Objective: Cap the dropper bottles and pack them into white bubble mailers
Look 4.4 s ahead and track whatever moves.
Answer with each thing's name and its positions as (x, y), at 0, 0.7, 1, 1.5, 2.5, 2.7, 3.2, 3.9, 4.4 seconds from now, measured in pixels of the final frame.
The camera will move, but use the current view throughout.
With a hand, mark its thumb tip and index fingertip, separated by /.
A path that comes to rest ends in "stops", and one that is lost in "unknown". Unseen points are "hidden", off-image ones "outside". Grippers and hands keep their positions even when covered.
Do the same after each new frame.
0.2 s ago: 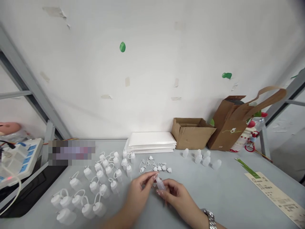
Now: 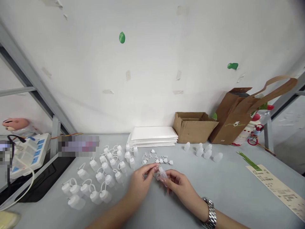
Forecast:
left hand: (155, 168)/(159, 165) (158, 171)/(162, 169) (161, 170)/(158, 167) (161, 169)/(160, 163) (162, 170)/(163, 167) (162, 170)/(167, 169) (160, 170)/(165, 168) (158, 173)/(164, 170) (157, 173)/(164, 169)
right hand: (160, 178)/(159, 180) (159, 180)/(160, 181) (161, 181)/(161, 180) (161, 183)/(158, 180) (160, 184)/(160, 190) (162, 182)/(160, 192) (160, 184)/(160, 182) (160, 186)/(160, 186) (159, 186)/(159, 185)

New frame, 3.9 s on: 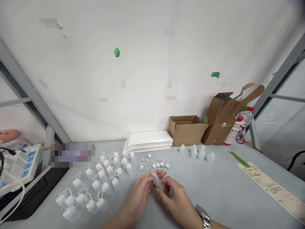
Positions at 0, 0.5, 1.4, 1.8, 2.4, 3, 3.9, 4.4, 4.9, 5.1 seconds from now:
translucent dropper bottle: (158, 183) (158, 182) (158, 183) (158, 182) (159, 182) (159, 183) (160, 185) (158, 185) (149, 171) (151, 177)
thin white tether with tip cover: (155, 172) (156, 170) (153, 171) (155, 168) (164, 172) (167, 177) (167, 182) (168, 179) (154, 170) (155, 181)
left hand: (154, 176)/(160, 173) (153, 176)/(160, 172) (156, 175)/(160, 176) (154, 174)/(160, 172) (158, 177)/(162, 169) (155, 177)/(162, 173) (156, 181)/(163, 176) (156, 176)/(162, 173) (154, 170)/(151, 161) (157, 174)/(156, 170)
right hand: (156, 189)/(157, 189) (156, 189)/(156, 189) (160, 190)/(158, 194) (158, 189)/(158, 188) (156, 190)/(155, 191) (156, 191)/(156, 193) (155, 192)/(159, 196) (153, 196)/(155, 197) (168, 167)/(165, 162) (168, 167)/(166, 163)

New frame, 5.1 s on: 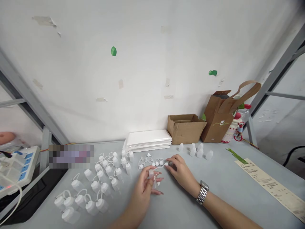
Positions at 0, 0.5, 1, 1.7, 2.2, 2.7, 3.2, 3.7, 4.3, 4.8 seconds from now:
translucent dropper bottle: (151, 176) (154, 178) (158, 183) (160, 183) (159, 182) (161, 186) (159, 184) stops
white needle-tip screw cap: (166, 164) (169, 162) (164, 173) (162, 178) (163, 178) (164, 183) stops
thin white tether with tip cover: (155, 180) (147, 178) (150, 181) (155, 174) (156, 173) (163, 177) (163, 174) (161, 181) (163, 174) (159, 178)
left hand: (156, 173)/(155, 169) (158, 178)/(153, 179) (165, 184)/(154, 184) (162, 185)/(153, 171) (160, 185)/(151, 162) (158, 189)/(156, 165) (157, 187)/(157, 165) (157, 186)/(158, 167) (156, 187)/(159, 168) (157, 188)/(158, 167)
right hand: (167, 165)/(165, 162) (168, 162)/(166, 160) (165, 173)/(162, 172) (163, 179)/(160, 179) (162, 180)/(161, 178) (166, 182)/(164, 186) (166, 181)/(161, 183) (166, 181)/(160, 180) (163, 181)/(167, 188) (164, 180)/(165, 187)

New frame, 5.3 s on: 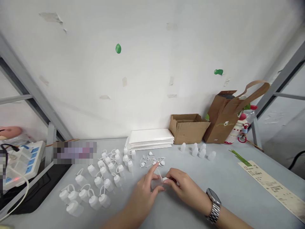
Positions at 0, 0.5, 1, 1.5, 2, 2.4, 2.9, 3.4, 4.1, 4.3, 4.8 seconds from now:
translucent dropper bottle: (159, 183) (159, 182) (159, 182) (159, 184) (162, 188) (163, 192) (164, 190) (159, 177) (158, 178) (159, 179) (160, 185)
white needle-tip screw cap: (165, 180) (164, 179) (163, 178) (164, 180) (167, 181) (166, 183) (168, 181) (166, 174) (165, 173) (165, 175) (165, 179)
thin white tether with tip cover: (160, 174) (158, 176) (159, 175) (158, 177) (163, 178) (168, 180) (173, 184) (166, 179) (168, 179) (168, 180) (162, 178)
left hand: (158, 186)/(158, 164) (157, 183)/(156, 162) (158, 183)/(158, 163) (159, 185)/(152, 161) (169, 186)/(159, 166) (170, 187)/(169, 178) (169, 186)/(172, 185) (164, 181)/(160, 173) (163, 180)/(160, 172) (163, 182)/(160, 173) (165, 187)/(164, 178)
right hand: (166, 179)/(165, 184) (166, 179)/(165, 185) (162, 174)/(165, 185) (162, 178)/(160, 181) (169, 179)/(166, 184) (172, 180)/(167, 184) (174, 182)/(168, 184) (176, 176)/(174, 169) (180, 168)/(176, 164) (174, 179)/(173, 167) (174, 180)/(167, 174)

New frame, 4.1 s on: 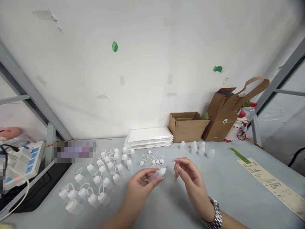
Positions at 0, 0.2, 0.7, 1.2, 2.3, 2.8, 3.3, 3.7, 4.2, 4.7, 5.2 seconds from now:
translucent dropper bottle: (156, 176) (157, 178) (159, 183) (159, 182) (151, 173) (151, 172) (153, 173) (156, 178) (151, 173) (159, 181) (160, 181)
white needle-tip screw cap: (163, 171) (163, 173) (163, 177) (163, 176) (157, 168) (156, 167) (158, 168) (162, 174) (158, 168) (164, 176) (163, 176)
thin white tether with tip cover: (166, 177) (166, 178) (160, 177) (162, 173) (163, 170) (161, 172) (160, 176) (162, 182) (163, 168) (167, 170) (166, 171)
left hand: (161, 178)/(158, 170) (162, 180)/(159, 172) (163, 185)/(163, 176) (163, 185)/(163, 176) (155, 173)/(156, 165) (154, 172)/(155, 165) (155, 173)/(157, 166) (158, 180)/(161, 172) (155, 173)/(156, 167) (162, 180)/(166, 179) (163, 179)/(165, 179)
right hand: (178, 166)/(174, 162) (172, 177)/(171, 166) (172, 178)/(164, 173) (170, 177)/(164, 170) (169, 171)/(163, 169) (168, 176)/(162, 172) (167, 180)/(165, 166) (167, 182)/(161, 180) (172, 168)/(168, 167) (171, 166)/(170, 169) (170, 170)/(169, 170)

